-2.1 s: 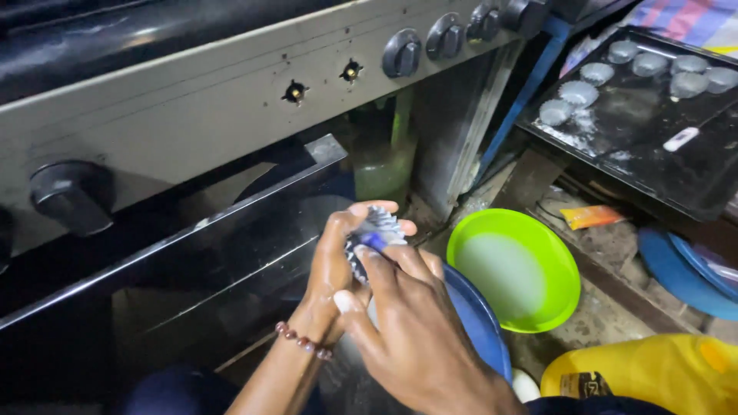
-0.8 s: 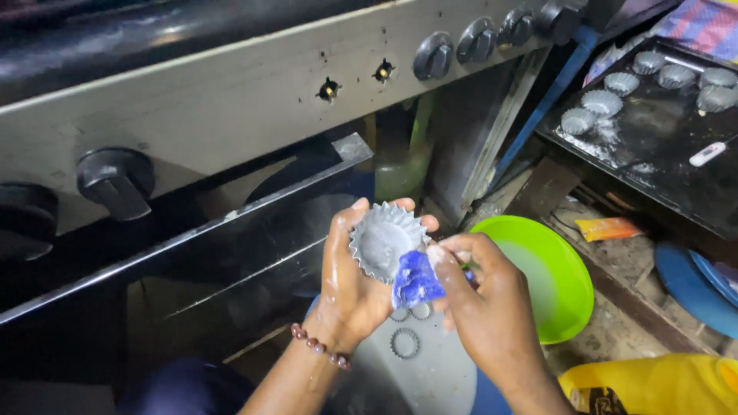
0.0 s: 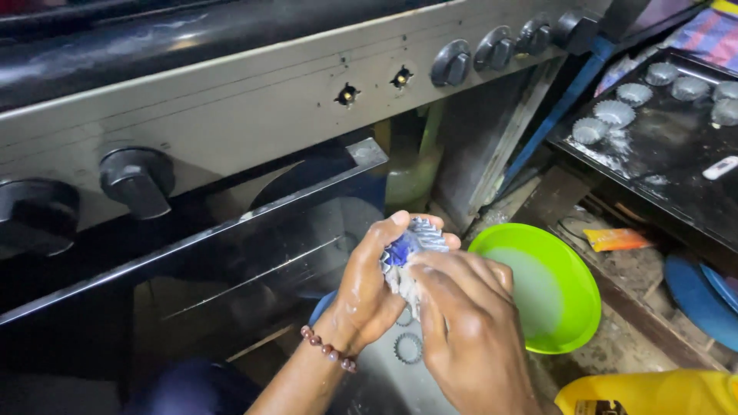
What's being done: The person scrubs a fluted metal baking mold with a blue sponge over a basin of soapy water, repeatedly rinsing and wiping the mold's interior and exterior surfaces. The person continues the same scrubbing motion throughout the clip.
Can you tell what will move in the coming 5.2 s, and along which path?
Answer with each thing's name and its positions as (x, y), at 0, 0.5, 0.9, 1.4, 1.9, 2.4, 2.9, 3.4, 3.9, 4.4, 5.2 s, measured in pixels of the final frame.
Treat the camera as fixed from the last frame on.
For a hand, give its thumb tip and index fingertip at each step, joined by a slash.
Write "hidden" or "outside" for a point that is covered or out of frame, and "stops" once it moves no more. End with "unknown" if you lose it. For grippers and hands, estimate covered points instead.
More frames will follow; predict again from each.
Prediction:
fluted metal baking mold: (413, 250) (408, 249) (415, 251) (413, 255) (417, 267) (450, 283) (441, 268) (471, 273) (453, 270) (468, 295) (458, 283)
blue sponge: (400, 254) (388, 269) (402, 255) (425, 272) (448, 289) (517, 248) (463, 265) (518, 265) (506, 278) (504, 261) (502, 297)
left hand: (406, 214)/(437, 228) (398, 216)/(432, 225) (407, 220)/(438, 224) (411, 227)/(438, 229) (409, 224)/(449, 234) (441, 246)/(432, 285) (440, 257)/(450, 264) (495, 294)/(471, 267) (476, 298)/(462, 287) (484, 331)/(466, 315) (465, 312)/(452, 301)
right hand: (425, 291)/(409, 268) (398, 315)/(393, 250) (383, 304)/(409, 241) (357, 308)/(407, 246) (422, 314)/(426, 276) (499, 245)/(509, 235) (451, 276)/(468, 226) (545, 233)/(495, 235) (494, 268)/(501, 258) (499, 262)/(497, 247) (496, 291)/(487, 278)

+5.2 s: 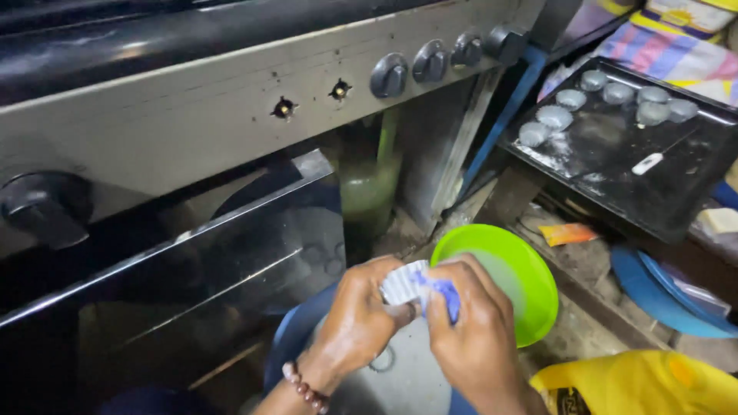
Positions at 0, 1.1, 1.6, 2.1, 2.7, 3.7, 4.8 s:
fluted metal baking mold: (406, 284) (401, 278) (403, 288) (401, 279) (375, 249) (388, 247) (385, 236)
blue sponge: (443, 295) (427, 309) (429, 294) (421, 287) (425, 298) (426, 297) (431, 281)
left hand: (414, 312)/(400, 302) (396, 298)/(396, 296) (390, 305)/(412, 291) (392, 296)/(410, 281) (397, 262)/(382, 253) (380, 240)/(390, 239) (384, 243)/(389, 220)
right hand: (438, 290)/(429, 278) (418, 285)/(412, 284) (416, 274)/(409, 270) (407, 272)/(403, 265) (421, 282)/(416, 272) (416, 286)/(415, 284) (424, 265)/(425, 263)

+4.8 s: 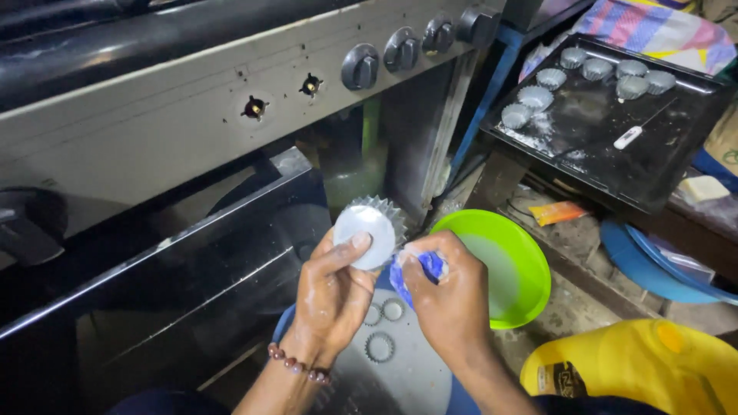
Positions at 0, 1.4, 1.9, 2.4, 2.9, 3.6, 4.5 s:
fluted metal baking mold: (369, 232) (368, 234) (374, 241) (373, 244) (370, 245) (380, 260) (390, 277)
blue sponge: (417, 272) (421, 271) (434, 268) (441, 275) (436, 280) (454, 258) (440, 275)
left hand: (367, 238)/(372, 215) (374, 252)/(370, 223) (380, 262)/(376, 230) (387, 283)/(378, 238) (381, 287)/(371, 244) (391, 304)/(376, 272) (388, 307)/(377, 299)
right hand: (409, 257)/(410, 255) (417, 253)/(423, 249) (423, 245)/(429, 251) (424, 258)/(426, 264) (423, 259)/(428, 268) (441, 242)/(449, 236) (432, 271)/(424, 262)

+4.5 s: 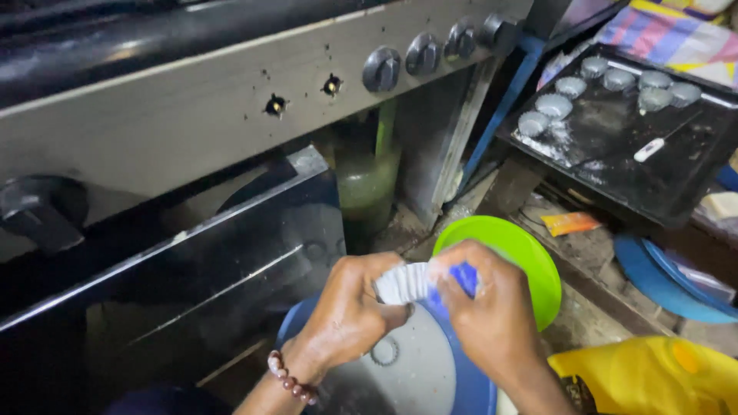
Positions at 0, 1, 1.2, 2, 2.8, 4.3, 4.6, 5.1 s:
fluted metal baking mold: (404, 282) (409, 274) (403, 275) (399, 281) (401, 281) (391, 272) (405, 284) (393, 273)
blue sponge: (454, 284) (463, 292) (439, 288) (442, 276) (444, 278) (434, 292) (440, 276) (441, 291)
left hand: (401, 313)/(390, 304) (410, 301)/(409, 273) (398, 298)/(404, 289) (389, 304)/(408, 252) (389, 305)/(414, 268) (385, 298)/(407, 276) (393, 312)/(408, 299) (399, 298)/(401, 281)
right hand: (446, 278)/(439, 269) (451, 268)/(446, 255) (423, 283)/(425, 263) (429, 262)/(434, 257) (429, 275)/(430, 270) (423, 284)/(416, 273) (428, 271)/(420, 259) (430, 284)/(419, 270)

